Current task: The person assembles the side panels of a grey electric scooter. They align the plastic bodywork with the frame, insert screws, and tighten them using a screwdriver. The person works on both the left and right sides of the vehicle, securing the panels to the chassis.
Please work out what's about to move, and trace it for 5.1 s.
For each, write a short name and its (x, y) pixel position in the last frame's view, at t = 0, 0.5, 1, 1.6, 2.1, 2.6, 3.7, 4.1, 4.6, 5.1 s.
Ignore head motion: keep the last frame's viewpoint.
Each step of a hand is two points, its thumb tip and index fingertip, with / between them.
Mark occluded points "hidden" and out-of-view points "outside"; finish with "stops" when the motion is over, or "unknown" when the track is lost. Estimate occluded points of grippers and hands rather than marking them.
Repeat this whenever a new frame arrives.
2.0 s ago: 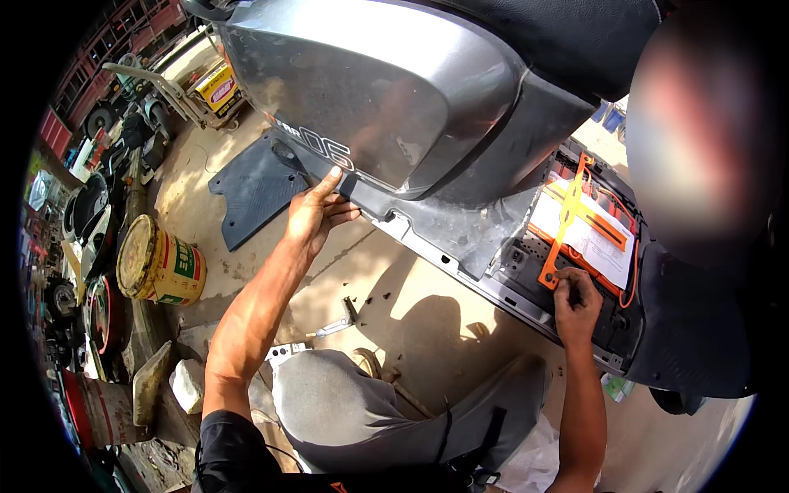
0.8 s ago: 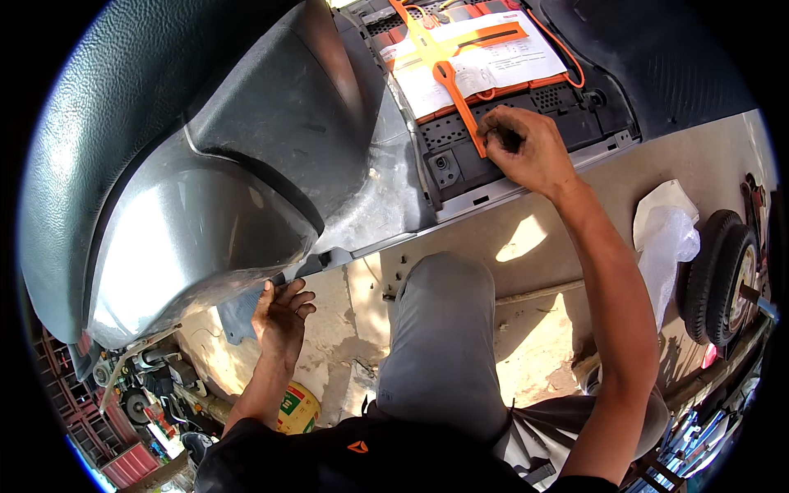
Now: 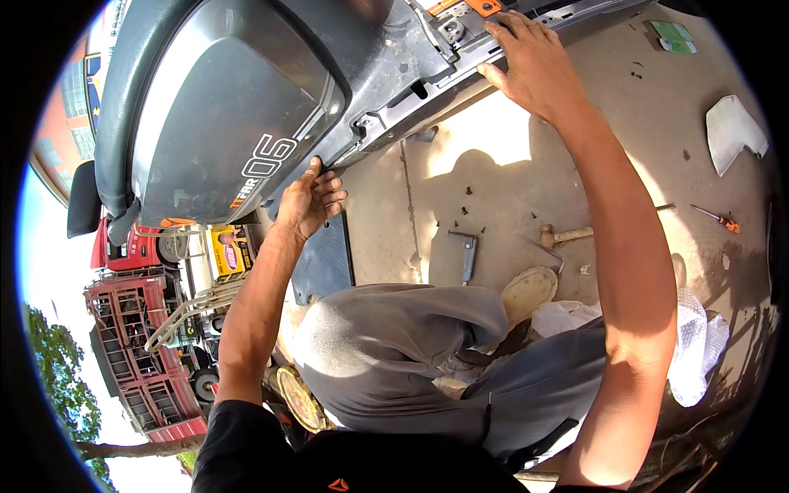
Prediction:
left hand: (312, 158)/(330, 176) (304, 213)/(296, 189) (330, 166)/(322, 134) (326, 169)/(324, 118) (317, 170)/(324, 131) (317, 171)/(315, 136) (310, 174)/(318, 139) (306, 171)/(314, 139) (301, 175)/(306, 143) (281, 194)/(279, 165)
right hand: (489, 61)/(491, 22) (500, 67)/(489, 22) (463, 118)/(468, 109) (335, 177)/(348, 151) (324, 179)/(340, 149) (325, 181)/(343, 147) (309, 210)/(320, 179) (298, 217)/(307, 183) (291, 222)/(304, 184) (299, 223)/(311, 182)

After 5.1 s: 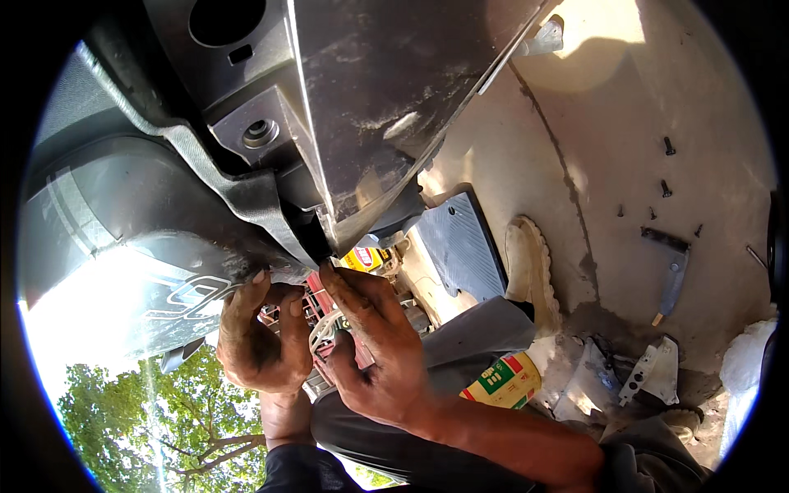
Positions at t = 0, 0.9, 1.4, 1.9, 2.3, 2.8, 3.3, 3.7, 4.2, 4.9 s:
left hand: (294, 295)/(252, 265) (326, 277)/(281, 263) (312, 280)/(269, 272) (304, 265)/(280, 254) (319, 250)/(297, 237) (333, 266)/(321, 245) (395, 396)/(395, 382) (444, 450)/(450, 435) (488, 379)/(498, 361) (658, 376)/(661, 326)
right hand: (344, 336)/(323, 269) (348, 336)/(327, 262) (298, 394)/(322, 283) (377, 350)/(368, 306) (630, 271)/(626, 262) unknown

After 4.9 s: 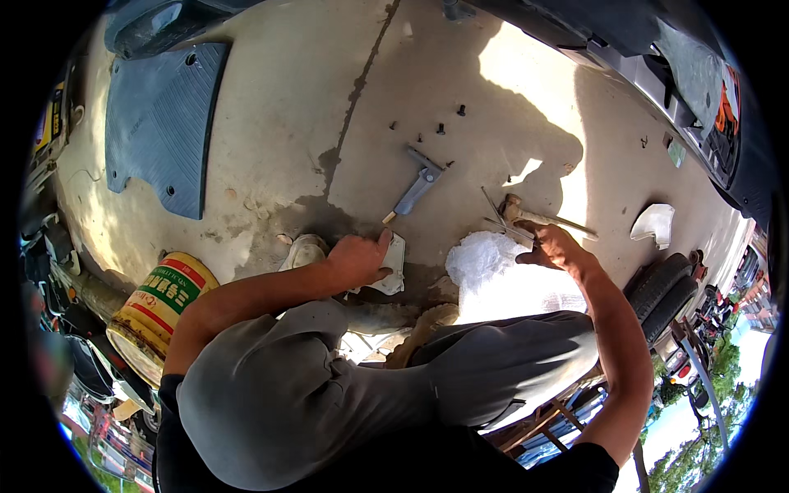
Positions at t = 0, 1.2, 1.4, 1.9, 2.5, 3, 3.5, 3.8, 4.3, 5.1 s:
orange-handled screwdriver: (525, 235) (444, 247) (413, 251) (393, 235) (270, 165) (262, 201) (432, 167) (417, 155) (437, 164) (403, 184)
white metal bracket with holes: (387, 265) (243, 197) stops
grey folding footrest: (418, 187) (418, 187) (418, 187) (409, 177) (288, 144) stops
bubble wrap sheet: (512, 281) (483, 283) (458, 280) (436, 266) (363, 199) (372, 204) stops
small dark screw: (393, 126) (393, 126) (393, 126) (393, 126) (393, 126) (393, 126) (393, 126) hidden hidden (356, 138)
left hand: (387, 272)/(386, 232) (312, 239)/(304, 229) (406, 226)/(397, 198) (394, 212)/(390, 198) (269, 203)/(257, 180) (295, 231)/(290, 196) (297, 215)/(305, 192) (405, 142)/(403, 133) (409, 148)/(410, 138) (353, 135)/(353, 128)
right hand: (523, 262)/(524, 229) (471, 257)/(474, 233) (453, 253)/(453, 232) (446, 232)/(444, 215) (338, 164)/(346, 143) (312, 219)/(304, 193) (492, 192)/(488, 167) (493, 185)/(483, 164) (492, 201)/(493, 172) (466, 237)/(464, 205)

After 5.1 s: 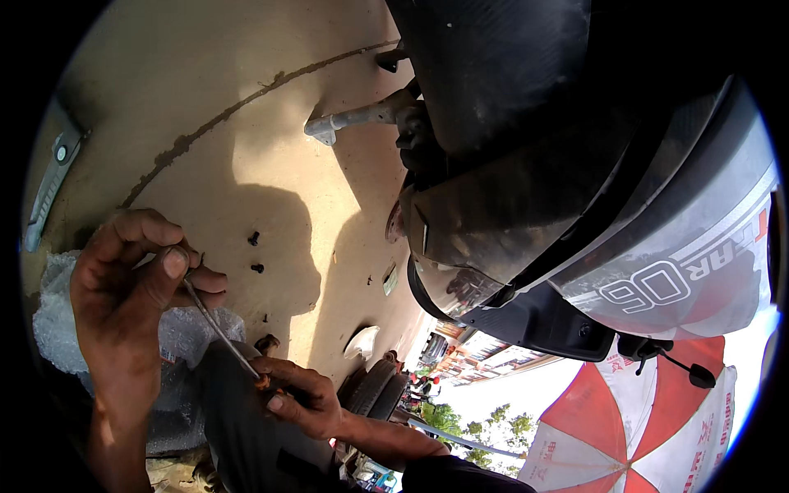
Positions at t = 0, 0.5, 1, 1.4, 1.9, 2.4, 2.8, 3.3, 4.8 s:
orange-handled screwdriver: (234, 351) (224, 365) (228, 368) (452, 361) (445, 394) (386, 364) (360, 357) (383, 380) outside
small dark screw: (176, 254) (319, 282) (470, 300) (544, 304) (606, 294) (548, 241) (504, 245) (518, 272) (250, 390)
left hand: (181, 252)/(176, 234) (163, 251)/(158, 239) (218, 266)/(209, 241) (465, 368)/(429, 291) (390, 457)/(339, 361) (333, 429)/(299, 374) (307, 432)/(269, 379) (308, 438)/(287, 391) outside
right hand: (269, 400)/(251, 359) (268, 403)/(241, 370) (247, 428)/(227, 387) (346, 446)/(342, 410) (384, 448)/(382, 382) (566, 320)/(552, 236) (518, 292)/(582, 282) (547, 273)/(616, 269) (506, 268)/(509, 259)

